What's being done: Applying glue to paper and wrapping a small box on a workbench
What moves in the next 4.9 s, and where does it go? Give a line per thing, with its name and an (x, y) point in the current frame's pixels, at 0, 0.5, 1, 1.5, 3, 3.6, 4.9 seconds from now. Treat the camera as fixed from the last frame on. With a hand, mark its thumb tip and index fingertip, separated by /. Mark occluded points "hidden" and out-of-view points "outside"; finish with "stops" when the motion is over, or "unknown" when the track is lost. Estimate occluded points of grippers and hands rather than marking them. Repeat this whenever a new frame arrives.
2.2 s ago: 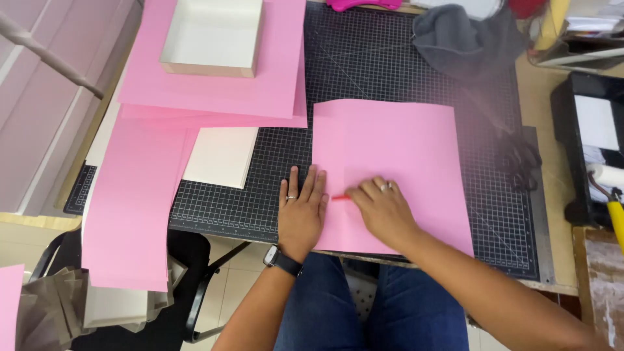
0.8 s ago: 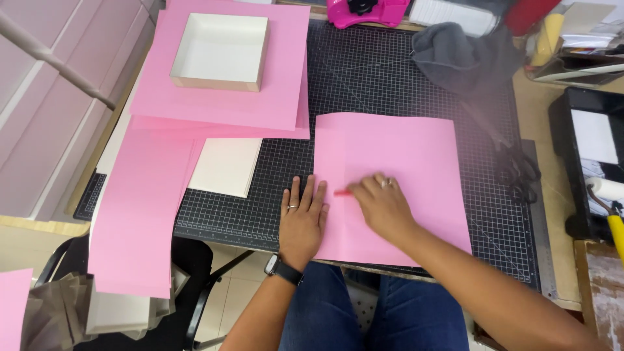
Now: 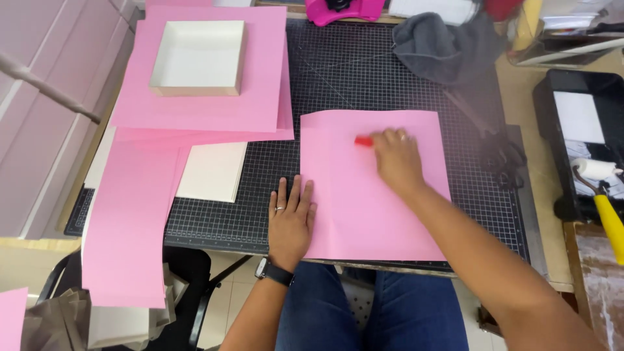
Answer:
red plastic scraper: (366, 141) (357, 155) (344, 178) (369, 195) (388, 150) (414, 203) (372, 241)
pink sheet with attached box: (373, 185) (375, 186) (376, 186) (375, 186) (378, 185) (392, 196) (394, 191)
left hand: (313, 205)/(311, 182) (314, 205)/(311, 182) (314, 207)/(311, 183) (313, 206)/(311, 183) (380, 261)/(379, 230) (350, 209)/(342, 181) (343, 220)/(334, 193)
right hand: (378, 150)/(373, 142) (368, 165)/(365, 159) (357, 188)/(351, 181) (381, 205)/(375, 198) (394, 152)/(391, 141) (424, 212)/(416, 202) (383, 240)/(376, 234)

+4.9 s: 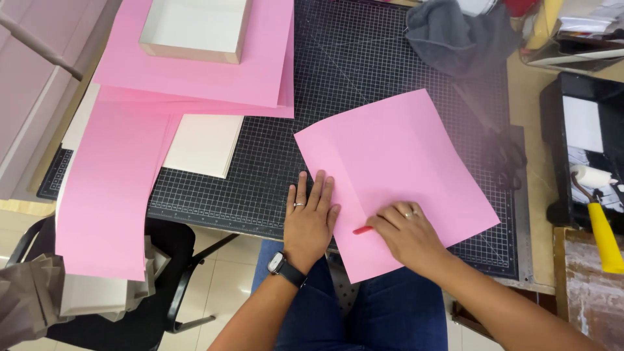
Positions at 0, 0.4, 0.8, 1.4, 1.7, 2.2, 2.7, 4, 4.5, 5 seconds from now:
red plastic scraper: (365, 229) (367, 223) (362, 200) (446, 155) (425, 173) (420, 117) (428, 189) (373, 116) (332, 122) (331, 121)
pink sheet with attached box: (392, 180) (392, 180) (393, 181) (392, 183) (380, 175) (376, 174) (376, 172) (378, 175) (377, 179) (379, 182)
left hand: (337, 206)/(330, 178) (338, 206)/(330, 178) (337, 206)/(330, 178) (366, 217)/(358, 184) (357, 179)/(347, 150) (393, 212)/(400, 183) (390, 217)/(400, 187) (388, 244)/(395, 216) (383, 255)/(385, 234) (384, 258)/(384, 233)
right hand: (377, 229)/(369, 222) (379, 224)/(373, 219) (371, 202)/(369, 197) (444, 159)/(444, 157) (424, 183)/(424, 172) (417, 127)/(420, 118) (425, 197)/(424, 191) (379, 123)/(377, 118) (346, 147)/(343, 112) (346, 145)/(343, 110)

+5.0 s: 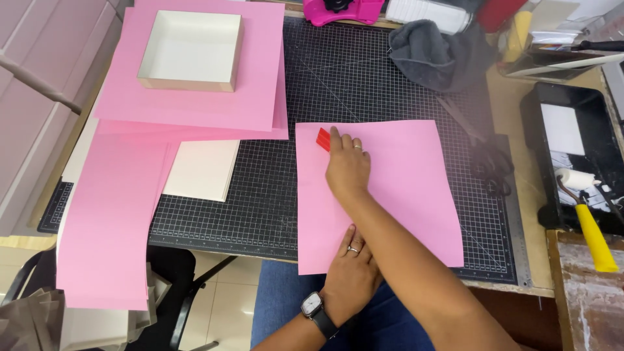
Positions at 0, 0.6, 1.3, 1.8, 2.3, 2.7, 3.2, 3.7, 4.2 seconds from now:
red plastic scraper: (325, 140) (425, 183) (366, 168) (359, 217) (495, 218) (501, 238) (501, 238) (501, 238) hidden
pink sheet with attached box: (375, 195) (376, 194) (376, 191) (377, 193) (378, 195) (383, 202) (353, 201) outside (179, 35)
left hand: (385, 270)/(384, 245) (361, 181)/(354, 151) (381, 291)/(382, 250) (379, 297)/(381, 256) (314, 211)/(283, 187) (334, 216)/(331, 207) (340, 197)/(341, 192) (196, 43)/(202, 22) (172, 59)/(178, 41)
right hand: (341, 161)/(336, 128) (423, 193)/(425, 169) (380, 171)/(360, 165) (378, 219)/(358, 211) (496, 217)/(512, 199) (452, 202)/(460, 183) (461, 203)/(467, 192) (456, 199)/(464, 189) (430, 188)/(432, 178)

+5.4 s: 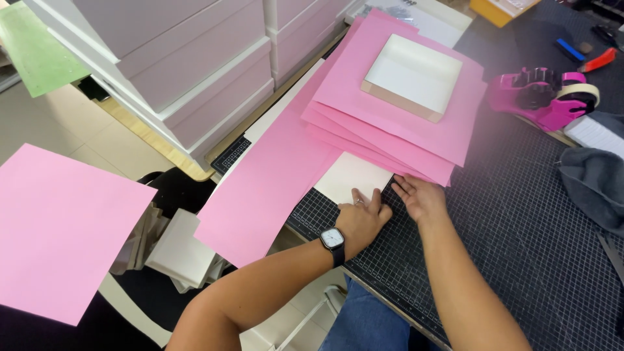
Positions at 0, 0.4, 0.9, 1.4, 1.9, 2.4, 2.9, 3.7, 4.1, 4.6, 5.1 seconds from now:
pink sheet with attached box: (408, 82) (408, 82) (408, 82) (408, 82) (408, 82) (408, 82) (345, 78) (415, 84) (409, 89) (433, 88) (429, 91)
stack of pink sheets with boxes: (390, 127) (390, 127) (390, 127) (390, 127) (390, 127) (390, 127) (390, 127) (390, 127) (394, 134) (412, 136) (410, 140)
stack of white sheets: (351, 177) (351, 174) (359, 171) (360, 183) (362, 178) (362, 180) (355, 189) (366, 195) (356, 191) stops
left hand: (374, 222)/(384, 206) (376, 209)/(370, 193) (356, 191)/(360, 184) (352, 212)/(361, 182) (305, 194)/(324, 167) (300, 176)/(313, 162) (343, 125)/(333, 105) (454, 119)/(443, 107) (334, 74)/(315, 74) (334, 91)/(330, 97) (336, 114)/(332, 114)
right hand: (403, 178)/(414, 172) (396, 177)/(406, 167) (400, 163)/(412, 163) (379, 170)/(387, 165) (392, 176)/(401, 167) (393, 172)/(406, 157) (392, 179)/(404, 166) (388, 181)/(405, 173) (389, 183)/(408, 175) stops

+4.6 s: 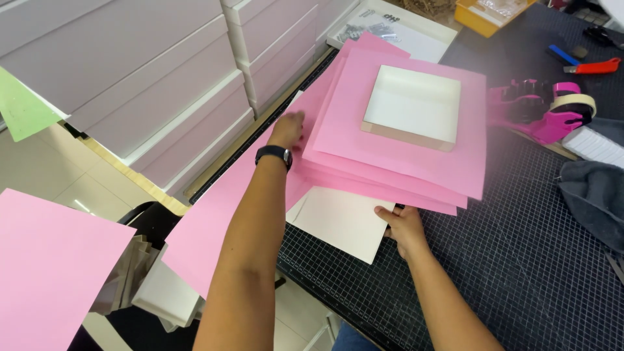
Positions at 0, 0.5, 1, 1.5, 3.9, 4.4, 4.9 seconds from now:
pink sheet with attached box: (409, 113) (411, 111) (407, 110) (403, 111) (399, 110) (392, 89) (384, 103)
stack of pink sheets with boxes: (395, 161) (397, 160) (393, 158) (390, 159) (383, 151) (373, 131) (367, 146)
stack of white sheets: (341, 220) (345, 221) (341, 222) (355, 229) hidden hidden (340, 280)
left hand: (311, 119)/(310, 124) (320, 139)/(318, 138) (325, 141)/(325, 142) (323, 140)/(325, 138) (352, 167)/(350, 162) (338, 138)/(339, 137) (266, 227)/(279, 223)
right hand: (376, 210)/(396, 199) (377, 211)/(398, 199) (380, 211)/(403, 197) (406, 224)/(420, 212) unknown

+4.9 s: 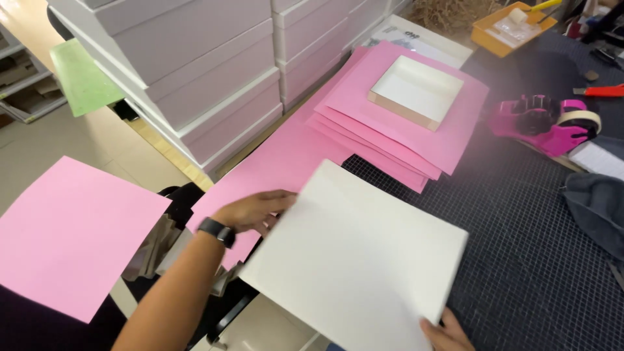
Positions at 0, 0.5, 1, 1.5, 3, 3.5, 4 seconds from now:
stack of white sheets: (356, 255) (302, 186) stops
small shallow cardboard box: (175, 255) (175, 255) (175, 255) (175, 255) (175, 255) (192, 256) (222, 317)
left hand: (294, 200)/(303, 201) (305, 216)/(308, 194) (342, 244)/(333, 211) (336, 236)/(334, 232) (340, 279)/(336, 256) (217, 279)/(216, 262) outside/(220, 332)
right hand: (426, 325)/(426, 302) (341, 231)/(353, 224) (353, 218)/(361, 213) (359, 219)/(351, 230) unknown

